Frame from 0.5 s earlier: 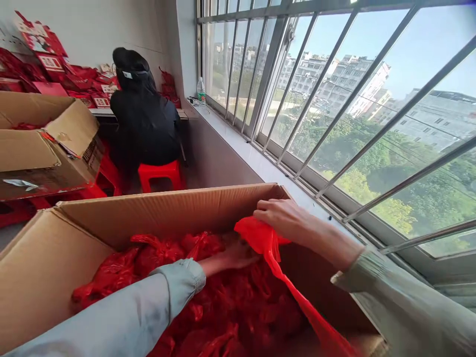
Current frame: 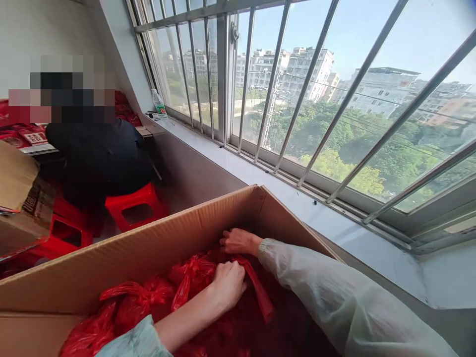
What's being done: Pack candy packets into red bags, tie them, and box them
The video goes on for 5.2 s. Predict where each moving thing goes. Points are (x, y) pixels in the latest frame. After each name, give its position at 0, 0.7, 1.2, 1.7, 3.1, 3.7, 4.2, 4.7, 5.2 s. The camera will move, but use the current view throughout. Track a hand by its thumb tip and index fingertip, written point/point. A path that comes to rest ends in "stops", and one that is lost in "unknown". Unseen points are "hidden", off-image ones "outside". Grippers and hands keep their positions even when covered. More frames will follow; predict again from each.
tied red plastic bag: (249, 273) (254, 260) hidden hidden hidden hidden hidden hidden hidden
left hand: (244, 278)/(242, 280) (236, 269)/(252, 260) (265, 343)/(268, 312) unknown
right hand: (228, 249)/(230, 253) (310, 266)/(287, 265) unknown

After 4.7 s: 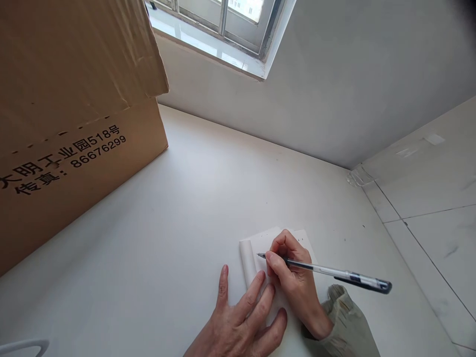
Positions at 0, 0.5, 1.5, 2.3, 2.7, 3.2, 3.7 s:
black and clear pen: (320, 270) (323, 273) (322, 275) (322, 274) (323, 271) (320, 268) (358, 232)
left hand: (272, 328)/(280, 312) (272, 328)/(282, 311) (271, 332)/(283, 312) (272, 335)/(285, 313) (274, 339)/(284, 314) (273, 338)/(284, 314) outside/(283, 312)
right hand: (270, 251)/(276, 265) (273, 254)/(284, 272) (272, 255)/(282, 271) (271, 255)/(281, 271) (272, 253)/(283, 268) (272, 254)/(283, 268) (335, 235)/(358, 256)

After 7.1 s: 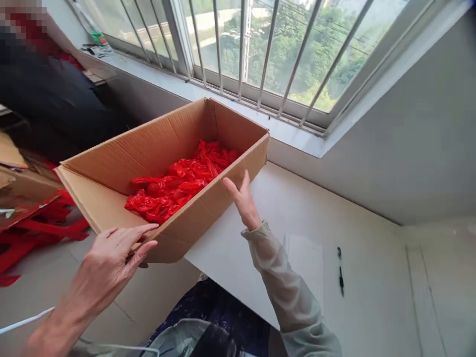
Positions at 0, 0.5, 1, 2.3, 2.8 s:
large open cardboard box of red bags: (171, 178) (172, 162) (200, 163) hidden (154, 158)
left hand: (157, 242)/(154, 228) (113, 248)/(131, 214) (152, 250)/(156, 238) unknown
right hand: (226, 176)/(248, 168) (174, 203)/(218, 194) (183, 203)/(220, 198) outside (79, 249)/(154, 262)

